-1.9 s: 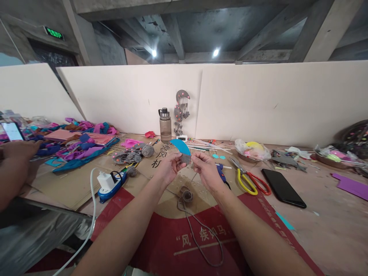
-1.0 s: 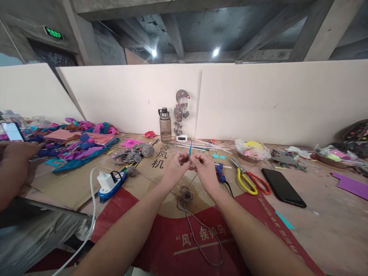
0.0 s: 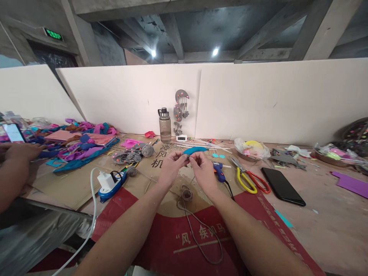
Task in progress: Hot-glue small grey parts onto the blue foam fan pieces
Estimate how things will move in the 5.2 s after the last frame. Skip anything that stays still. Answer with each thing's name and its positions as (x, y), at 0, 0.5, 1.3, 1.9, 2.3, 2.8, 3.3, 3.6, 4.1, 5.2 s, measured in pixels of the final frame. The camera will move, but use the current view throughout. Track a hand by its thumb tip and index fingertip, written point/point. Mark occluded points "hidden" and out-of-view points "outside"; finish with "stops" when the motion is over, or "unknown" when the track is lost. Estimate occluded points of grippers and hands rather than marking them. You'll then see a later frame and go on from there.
blue foam fan piece: (194, 151) (176, 143) (181, 150) stops
left hand: (188, 155)/(185, 156) (171, 148)/(169, 150) (176, 153)/(174, 155) stops
right hand: (191, 158)/(191, 160) (192, 156)/(192, 160) (196, 164)/(201, 162) (196, 165)/(201, 163) (195, 163)/(200, 163) (192, 162)/(197, 163) (191, 162)/(195, 162) (193, 163)/(197, 162) (195, 164)/(199, 161) (194, 159)/(199, 162)

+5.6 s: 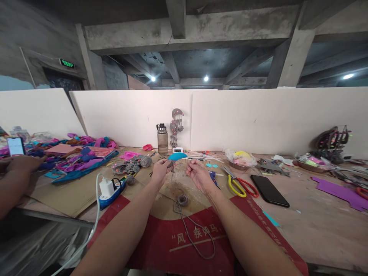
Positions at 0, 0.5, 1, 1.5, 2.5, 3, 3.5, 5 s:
blue hot glue gun: (212, 176) (212, 176) (212, 176) (212, 176) (212, 176) (206, 175) (211, 151) (191, 165)
right hand: (189, 165)/(193, 165) (189, 166)/(193, 166) (190, 164)/(193, 164) (191, 161)/(192, 167) (197, 160)/(201, 166) (205, 178)/(212, 177) (204, 163)/(208, 158) (190, 172)/(190, 164)

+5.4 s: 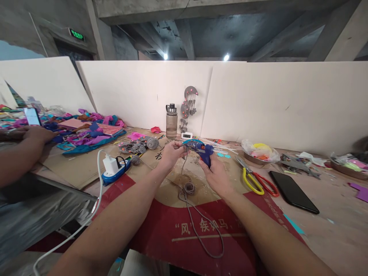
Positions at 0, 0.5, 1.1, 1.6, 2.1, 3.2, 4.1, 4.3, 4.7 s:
left hand: (189, 146)/(183, 147) (188, 145)/(182, 146) (189, 147)/(183, 148) (188, 146)/(182, 146) (185, 143)/(180, 145) (187, 145)/(181, 146) (184, 142)/(178, 144) stops

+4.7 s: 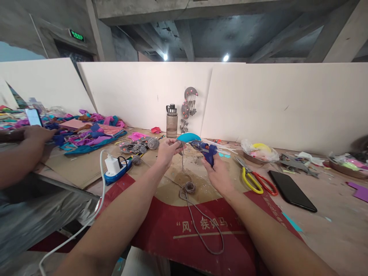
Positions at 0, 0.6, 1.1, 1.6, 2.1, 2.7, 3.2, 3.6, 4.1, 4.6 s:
blue foam fan piece: (187, 138) (192, 141) (193, 140) (198, 142) (199, 142) (197, 142) (199, 142) (199, 143) (199, 143) (192, 146)
blue hot glue gun: (207, 151) (207, 162) (221, 170) stops
left hand: (183, 141)/(177, 143) (187, 143)/(181, 145) (187, 143)/(183, 144) (190, 142)/(186, 147) (189, 142)/(185, 147) (187, 144)/(185, 147) (188, 143)/(186, 146) (190, 145)/(186, 147) (197, 152)/(187, 146) (194, 154)/(194, 153)
right hand: (204, 159)/(206, 150) (211, 162)/(216, 165) (189, 147)/(194, 147) (198, 147)/(197, 150) (199, 148)/(197, 150) (197, 148)/(196, 151) (198, 147)/(197, 150) (198, 149)/(197, 152) (199, 150)/(199, 152) (195, 152)/(193, 153)

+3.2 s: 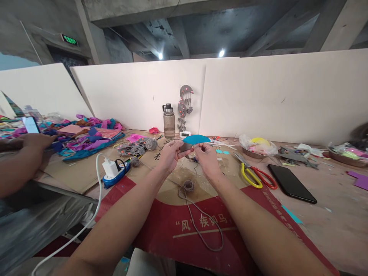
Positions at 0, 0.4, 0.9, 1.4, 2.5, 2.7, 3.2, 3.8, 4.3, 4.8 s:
blue foam fan piece: (195, 140) (196, 141) (196, 141) (189, 145) (185, 143) (188, 141) (186, 140) (173, 136) stops
blue hot glue gun: (216, 167) (216, 167) (216, 167) (216, 167) (216, 167) (216, 167) (216, 167) (216, 167) (216, 167) (204, 157)
left hand: (184, 142)/(182, 145) (187, 144)/(183, 146) (194, 150)/(184, 145) (192, 152)/(191, 151) (191, 150)/(187, 154) (192, 148)/(187, 151) (189, 147)/(185, 148) (176, 140)/(173, 143) stops
right hand: (195, 146)/(194, 148) (194, 147)/(194, 150) (196, 149)/(196, 150) (192, 150)/(191, 152) (195, 148)/(195, 151) (195, 147)/(195, 150) (193, 146)/(194, 150) (191, 150)/(192, 155) (201, 151)/(201, 154) (209, 164)/(210, 165)

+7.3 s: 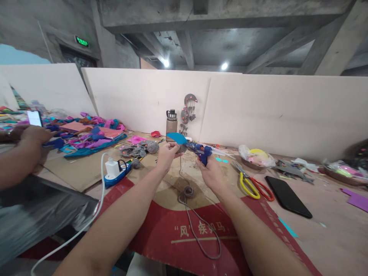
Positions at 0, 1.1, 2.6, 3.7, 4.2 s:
blue foam fan piece: (178, 139) (176, 138) (189, 144) (191, 147) (192, 147)
blue hot glue gun: (202, 152) (204, 150) (200, 166) stops
left hand: (182, 144)/(178, 148) (180, 144)/(176, 146) (190, 151)/(188, 152) (193, 154)/(189, 155) (191, 155)/(189, 153)

